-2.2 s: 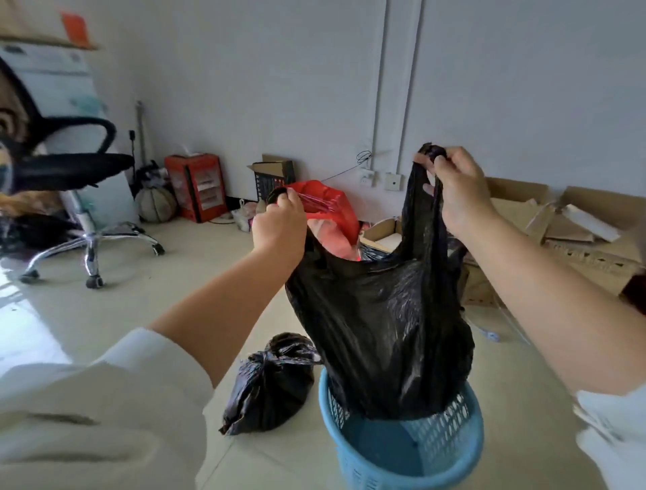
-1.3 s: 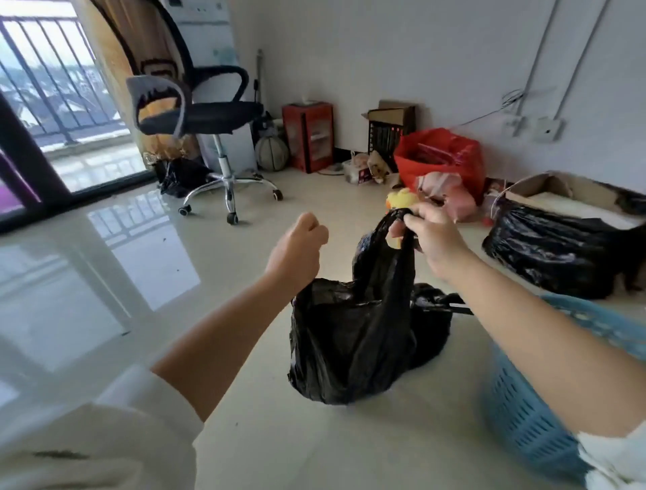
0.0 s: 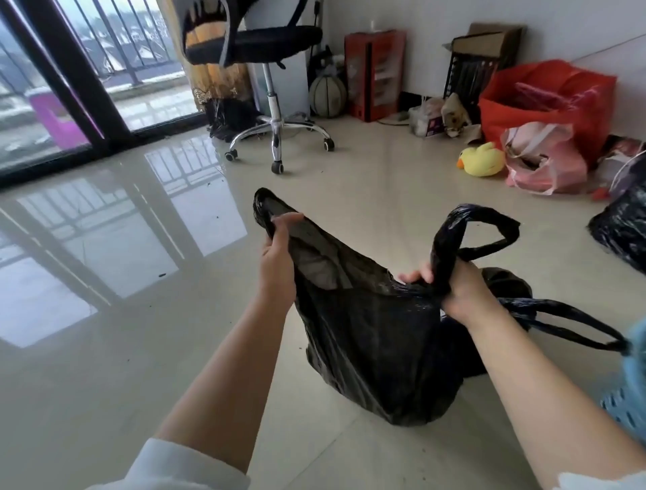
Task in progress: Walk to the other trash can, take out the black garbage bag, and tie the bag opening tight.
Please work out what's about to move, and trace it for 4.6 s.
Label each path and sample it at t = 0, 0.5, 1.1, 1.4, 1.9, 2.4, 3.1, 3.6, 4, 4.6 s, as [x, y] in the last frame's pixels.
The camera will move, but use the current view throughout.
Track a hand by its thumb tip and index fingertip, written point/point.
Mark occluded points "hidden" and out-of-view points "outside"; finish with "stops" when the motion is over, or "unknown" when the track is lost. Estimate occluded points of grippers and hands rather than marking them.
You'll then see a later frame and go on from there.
black garbage bag: [378, 343] [380, 356] [379, 352] [380, 356] [389, 355] [396, 368] [395, 380] [400, 385] [399, 381] [397, 374]
left hand: [280, 216]/[306, 219] [334, 272]/[289, 253] [319, 259]/[334, 257] [343, 284]/[341, 272] [337, 263]/[345, 290] [342, 282]/[339, 295] [379, 324]/[369, 326] [378, 288]/[383, 314] [385, 300]/[382, 314] [358, 302]/[370, 290]
right hand: [428, 256]/[430, 269] [428, 277]/[431, 273] [424, 283]/[420, 285] [435, 277]/[440, 293] [448, 275]/[441, 279] [424, 276]/[417, 292] [407, 295]/[414, 313] [396, 326]/[399, 345] [404, 325]/[400, 319] [400, 306]/[400, 305]

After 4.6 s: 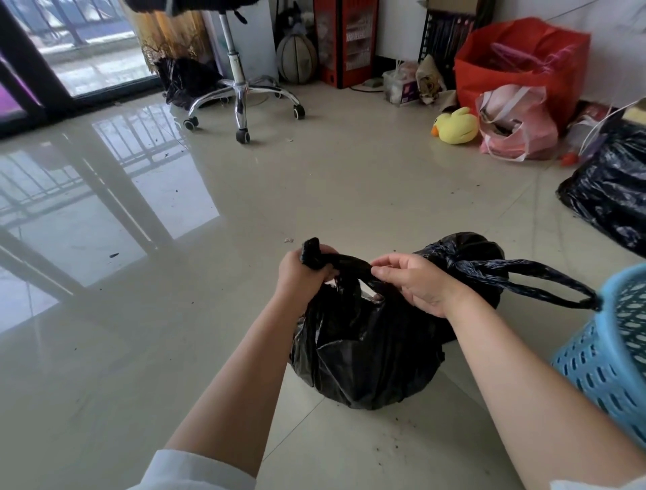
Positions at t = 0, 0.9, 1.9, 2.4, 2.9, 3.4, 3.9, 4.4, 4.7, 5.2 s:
black garbage bag: [365, 346] [370, 346] [378, 365] [378, 364] [342, 378] [339, 378] [374, 394] [361, 359] [369, 364] [390, 380]
left hand: [325, 272]/[336, 257] [316, 238]/[334, 264] [277, 293]/[283, 311] [309, 302]/[311, 304] [373, 341]/[335, 304] [355, 314]/[338, 317] [357, 309]/[351, 336] [345, 310]/[354, 310] [365, 338]/[357, 332] [360, 353]/[359, 345]
right hand: [369, 273]/[368, 271] [424, 219]/[401, 221] [412, 355]/[422, 348] [411, 333]/[422, 337] [425, 284]/[422, 297] [423, 312]/[415, 291] [423, 307]/[414, 315] [420, 328]/[415, 339] [418, 342]/[402, 337] [391, 342]/[361, 323]

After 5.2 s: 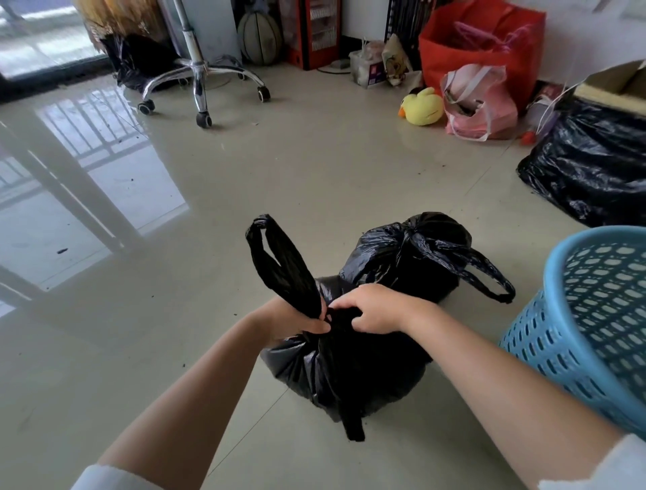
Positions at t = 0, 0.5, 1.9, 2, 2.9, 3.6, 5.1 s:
black garbage bag: [351, 359] [352, 376] [336, 402] [333, 400] [332, 381] [343, 380] hidden
left hand: [321, 334]/[318, 325] [307, 300]/[307, 299] [301, 326]/[312, 327] [305, 308]/[312, 311] [247, 308]/[253, 314] [321, 270]/[326, 267] unknown
right hand: [352, 321]/[323, 304] [338, 316]/[331, 324] [337, 341]/[316, 328] [335, 331]/[323, 323] [358, 333]/[352, 334] [446, 280]/[447, 250] unknown

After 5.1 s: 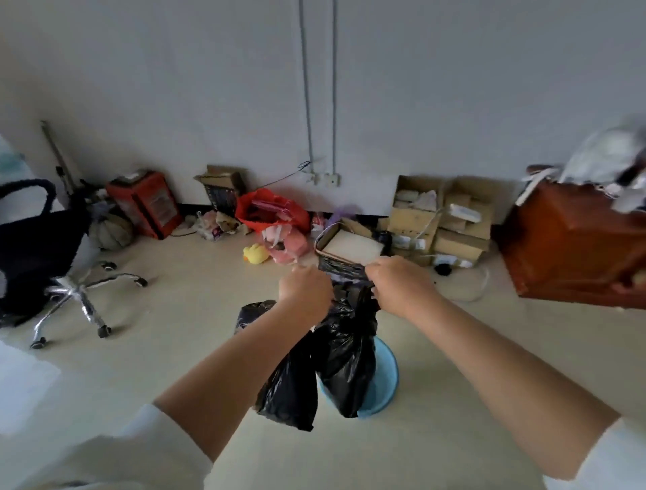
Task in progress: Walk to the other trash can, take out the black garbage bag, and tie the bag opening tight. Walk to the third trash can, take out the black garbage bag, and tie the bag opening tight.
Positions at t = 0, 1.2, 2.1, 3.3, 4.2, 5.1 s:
black garbage bag: [285, 376] outside hidden hidden hidden hidden

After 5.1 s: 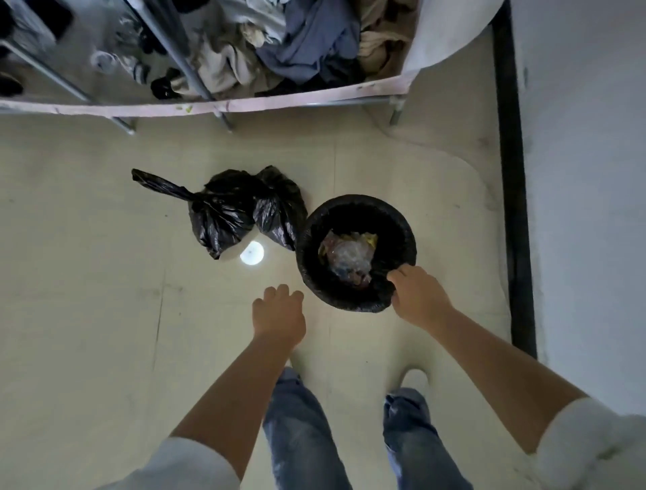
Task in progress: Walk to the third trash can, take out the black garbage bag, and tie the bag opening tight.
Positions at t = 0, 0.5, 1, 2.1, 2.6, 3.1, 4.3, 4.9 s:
left hand: [294, 304]/[297, 288] [342, 316]/[345, 291] [338, 275]/[337, 271] [318, 273]/[313, 264] [298, 280]/[292, 254] [284, 250]/[292, 244] [286, 206]/[297, 219] [319, 256]/[300, 228]
right hand: [394, 288]/[387, 271] [368, 327]/[366, 302] [366, 282]/[371, 289] [369, 267]/[380, 252] [429, 300]/[421, 279] [423, 239]/[416, 225] [418, 177]/[405, 164] [389, 230]/[432, 197]

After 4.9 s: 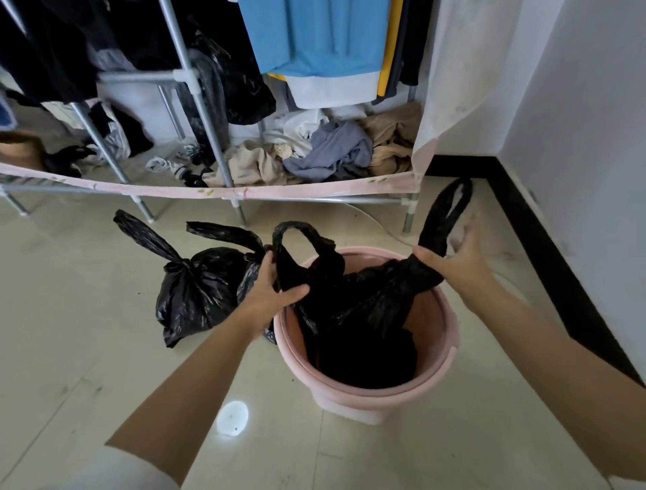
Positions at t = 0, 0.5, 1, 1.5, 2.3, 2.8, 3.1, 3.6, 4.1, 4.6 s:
black garbage bag: [358, 318] [362, 320] [272, 235] [21, 367] [146, 434] [153, 429] [136, 430] [109, 456] [110, 462] [112, 470]
left hand: [306, 288]/[286, 253] [322, 247]/[333, 258] outside outside [99, 389]/[58, 349] [87, 347]/[75, 352] [29, 371]/[53, 361] outside/[1, 449] [31, 454]/[29, 458] outside/[11, 463]
right hand: [410, 247]/[467, 212] [404, 239]/[396, 241] outside/[157, 2] [41, 170]/[69, 181] [136, 322]/[143, 315] [186, 303]/[181, 310] [159, 323]/[147, 328] [81, 378]/[78, 387] [54, 392]/[52, 392] [51, 459]/[68, 454]

